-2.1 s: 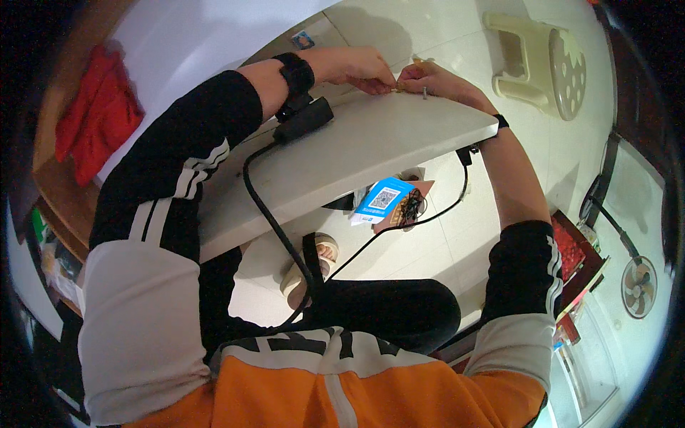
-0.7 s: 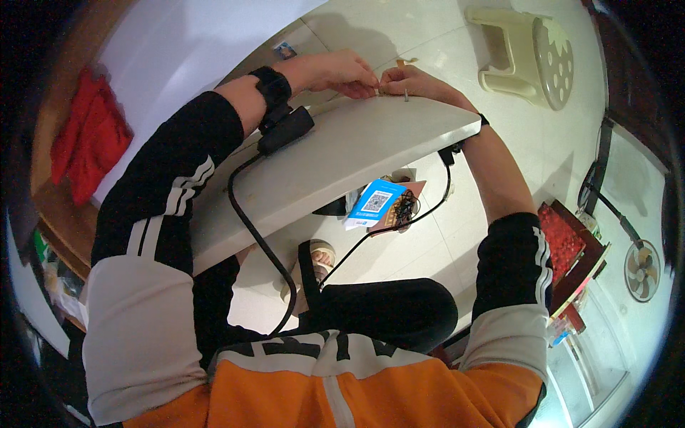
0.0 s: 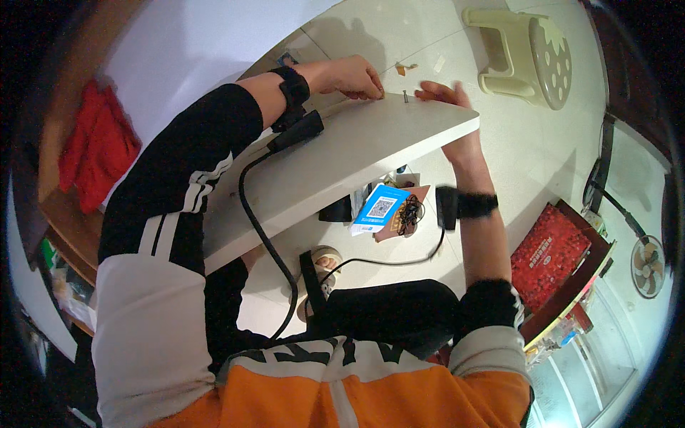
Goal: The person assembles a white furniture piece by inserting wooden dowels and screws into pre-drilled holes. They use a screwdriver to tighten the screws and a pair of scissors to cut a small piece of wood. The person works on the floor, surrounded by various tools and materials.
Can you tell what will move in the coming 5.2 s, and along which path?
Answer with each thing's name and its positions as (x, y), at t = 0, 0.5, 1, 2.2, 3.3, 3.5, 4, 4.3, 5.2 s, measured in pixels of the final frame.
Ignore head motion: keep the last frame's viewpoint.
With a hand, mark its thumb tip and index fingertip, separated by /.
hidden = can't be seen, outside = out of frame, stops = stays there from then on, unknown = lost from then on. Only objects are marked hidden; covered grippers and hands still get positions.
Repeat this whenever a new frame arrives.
right hand: (447, 85)/(420, 84) (475, 98)/(447, 107) stops

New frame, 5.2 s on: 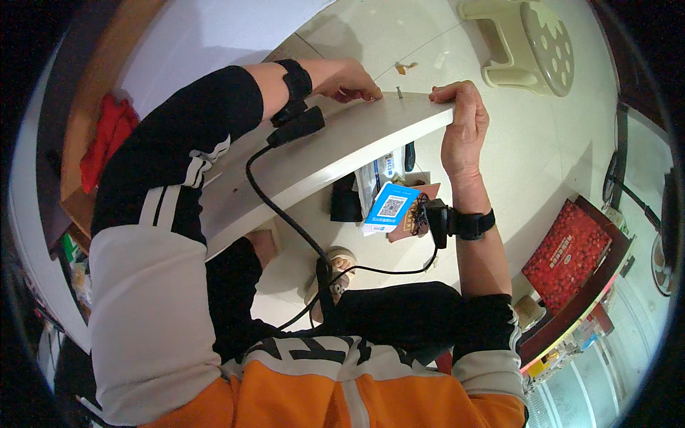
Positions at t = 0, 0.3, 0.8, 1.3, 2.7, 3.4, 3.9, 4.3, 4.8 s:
white furniture panel: (321, 157) (324, 157) (324, 157) (323, 157) (339, 171) (331, 150) stops
left hand: (379, 98)/(371, 100) (382, 98)/(375, 99) (380, 97)/(373, 96) (376, 90)/(368, 94) (363, 103)/(364, 104) (381, 98)/(381, 98) stops
right hand: (463, 87)/(440, 103) (465, 86)/(441, 102) (465, 87)/(439, 99) (464, 88)/(439, 99) (432, 66)/(441, 74) (478, 86)/(433, 95) (472, 88)/(433, 101) (473, 90)/(436, 104) (472, 91)/(441, 99)

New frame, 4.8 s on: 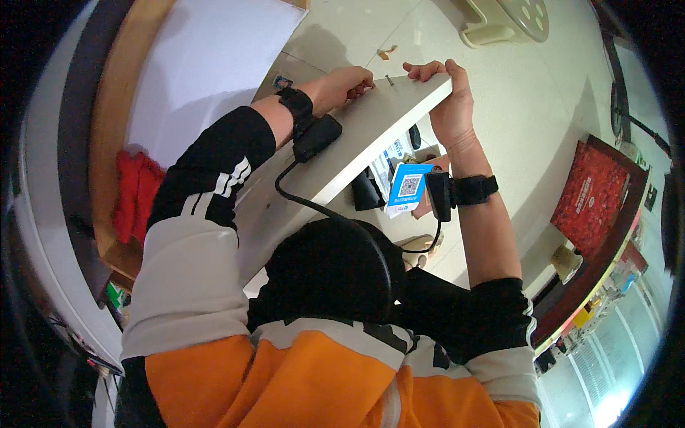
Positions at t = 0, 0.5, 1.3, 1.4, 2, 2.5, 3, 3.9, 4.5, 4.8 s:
white furniture panel: (338, 153) (331, 158) (323, 155) (323, 155) (323, 155) (323, 155) (323, 155) (319, 174) (324, 167) (330, 161)
left hand: (373, 87)/(374, 91) (370, 63)/(370, 64) (299, 9)/outside (306, 14)/outside (315, 24)/outside (312, 27)/outside (325, 31)/outside (357, 74)/(361, 67) (367, 77)/(371, 73) (369, 79)/(373, 80)
right hand: (451, 62)/(425, 76) (449, 63)/(425, 77) outside outside outside outside outside (428, 31)/(414, 36) (430, 46)/(419, 45) (431, 49)/(419, 49)

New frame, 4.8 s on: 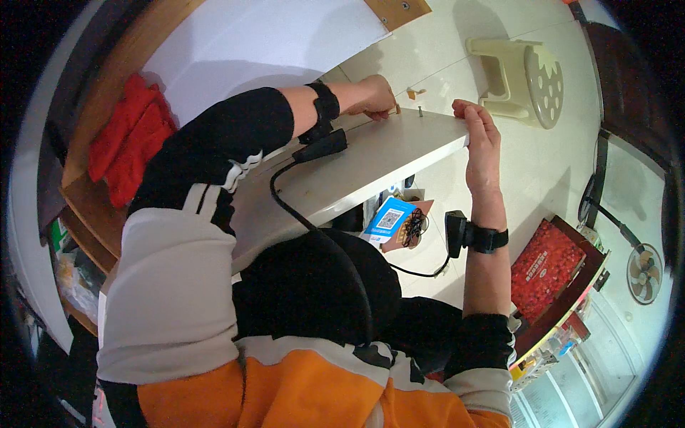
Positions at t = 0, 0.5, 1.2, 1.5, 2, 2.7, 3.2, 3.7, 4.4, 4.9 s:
white furniture panel: (345, 171) (356, 168) (368, 158) (369, 160) (373, 161) (371, 165) (377, 161) (381, 163) (385, 163) (387, 166)
left hand: (392, 110)/(394, 112) (398, 114)/(392, 114) (384, 110)/(377, 110) (392, 114)/(391, 114) stops

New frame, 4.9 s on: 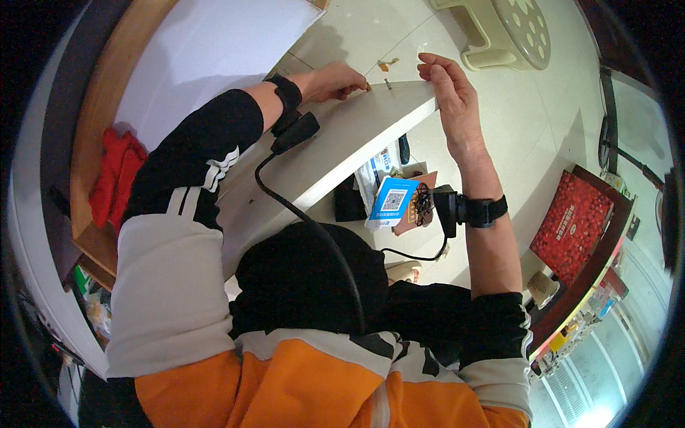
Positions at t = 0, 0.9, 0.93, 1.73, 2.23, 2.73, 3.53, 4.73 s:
white furniture panel: (326, 147) (330, 159) (311, 156) (267, 180) stops
red-handled scissors: hidden hidden hidden (527, 363) (527, 363) (525, 360) (544, 365) outside
left hand: (366, 88)/(362, 91) (358, 81)/(349, 89) (357, 81)/(351, 90) (519, 225)/(510, 232) (517, 321)/(505, 334) (515, 340)/(506, 347) (521, 366)/(513, 371) outside
right hand: (435, 66)/(420, 57) (434, 69)/(423, 57) (433, 72)/(424, 59) (447, 354)/(446, 348) (435, 366)/(433, 365) (519, 355)/(518, 354) (536, 359)/(538, 357) (489, 425)/outside

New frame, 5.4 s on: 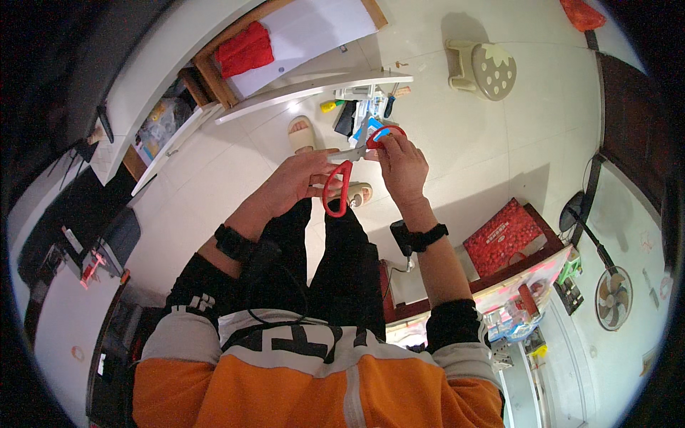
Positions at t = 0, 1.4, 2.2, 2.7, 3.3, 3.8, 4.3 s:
white furniture panel: (312, 90) (312, 90) (326, 84) stops
red-handled scissors: (356, 155) (427, 72) (397, 71) stops
left hand: (334, 162)/(344, 161) (366, 69)/(364, 67) (369, 94)/(375, 76) (364, 92)/(374, 78) stops
right hand: (377, 150)/(383, 140) (438, 87)/(436, 74) (405, 77)/(404, 68) (406, 79)/(407, 72) stops

